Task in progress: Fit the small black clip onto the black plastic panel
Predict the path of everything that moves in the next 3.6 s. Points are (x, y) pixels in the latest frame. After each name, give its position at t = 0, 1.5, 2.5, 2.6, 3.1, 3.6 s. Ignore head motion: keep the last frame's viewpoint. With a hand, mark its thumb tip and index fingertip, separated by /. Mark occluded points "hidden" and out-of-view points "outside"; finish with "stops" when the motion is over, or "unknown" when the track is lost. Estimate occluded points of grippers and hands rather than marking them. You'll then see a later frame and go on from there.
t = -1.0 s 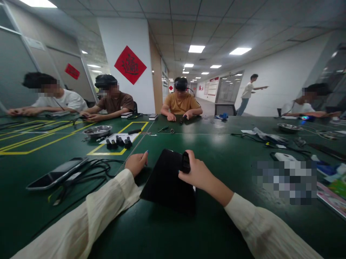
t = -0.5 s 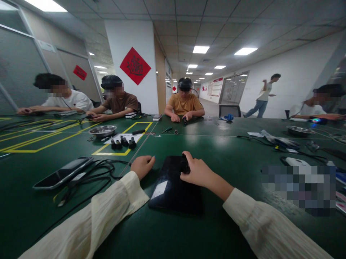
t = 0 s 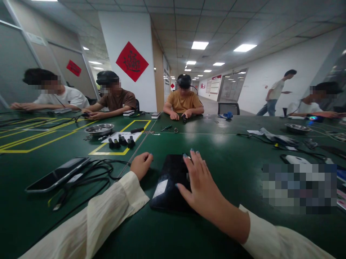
black plastic panel: (174, 183) (174, 183) (179, 189) (178, 189) (202, 166) (225, 151)
small black clip: hidden (187, 166) (185, 170) (185, 170) (208, 153) (231, 144)
left hand: (152, 155)/(151, 162) (152, 157)/(151, 164) (153, 155)/(148, 169) (153, 155)/(148, 169) (153, 157)/(151, 168) (154, 157)/(152, 168)

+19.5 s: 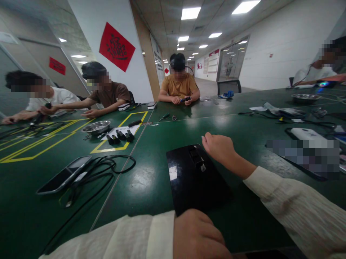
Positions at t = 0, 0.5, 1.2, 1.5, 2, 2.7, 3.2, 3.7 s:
black plastic panel: (196, 180) (196, 180) (196, 180) (196, 180) (196, 182) (198, 158) (192, 162) (190, 163)
small black clip: (197, 158) (197, 158) (197, 158) (195, 153) (195, 152) (208, 148) (205, 154) (203, 156)
left hand: outside (192, 190)/(192, 197) (187, 171)/(187, 188) (178, 159)/(179, 170) (160, 149)/(161, 155) (161, 149)/(163, 158) (173, 156)/(175, 168) (178, 158)/(179, 167)
right hand: (205, 138)/(208, 140) (193, 197)/(194, 192) (192, 183)/(188, 177) (192, 159)/(194, 144) (190, 156)/(188, 145) (212, 143)/(205, 137) (206, 154)/(200, 146) (203, 157)/(199, 149)

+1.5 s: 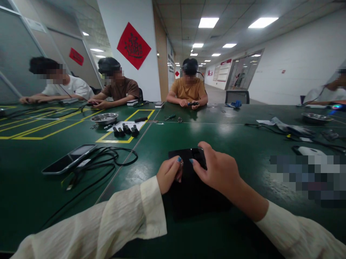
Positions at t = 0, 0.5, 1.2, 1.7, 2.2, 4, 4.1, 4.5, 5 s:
black plastic panel: (195, 186) (196, 185) (200, 162) (194, 165) (191, 166) (181, 164) (188, 167) (189, 167) (186, 166)
small black clip: (198, 156) (198, 156) (211, 154) (208, 160) (205, 161) (194, 163) (201, 163) stops
left hand: (181, 159)/(181, 171) (164, 147)/(165, 154) (166, 147)/(166, 157) (177, 156)/(177, 169) (180, 159)/(180, 168) unknown
right hand: (196, 161)/(199, 148) (193, 159)/(192, 148) (216, 149)/(210, 142) (209, 159)/(203, 150) (206, 162)/(202, 153) stops

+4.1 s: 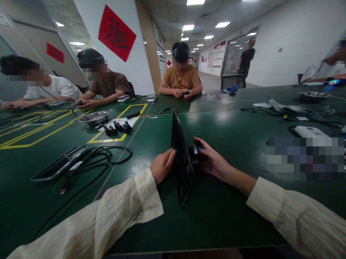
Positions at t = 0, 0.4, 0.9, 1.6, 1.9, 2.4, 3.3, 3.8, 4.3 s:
left hand: (176, 153)/(177, 160) (174, 152)/(178, 160) (174, 151)/(176, 159) (174, 150)/(175, 162) (173, 150)/(174, 161) (175, 153)/(175, 163) (176, 151)/(175, 165) stops

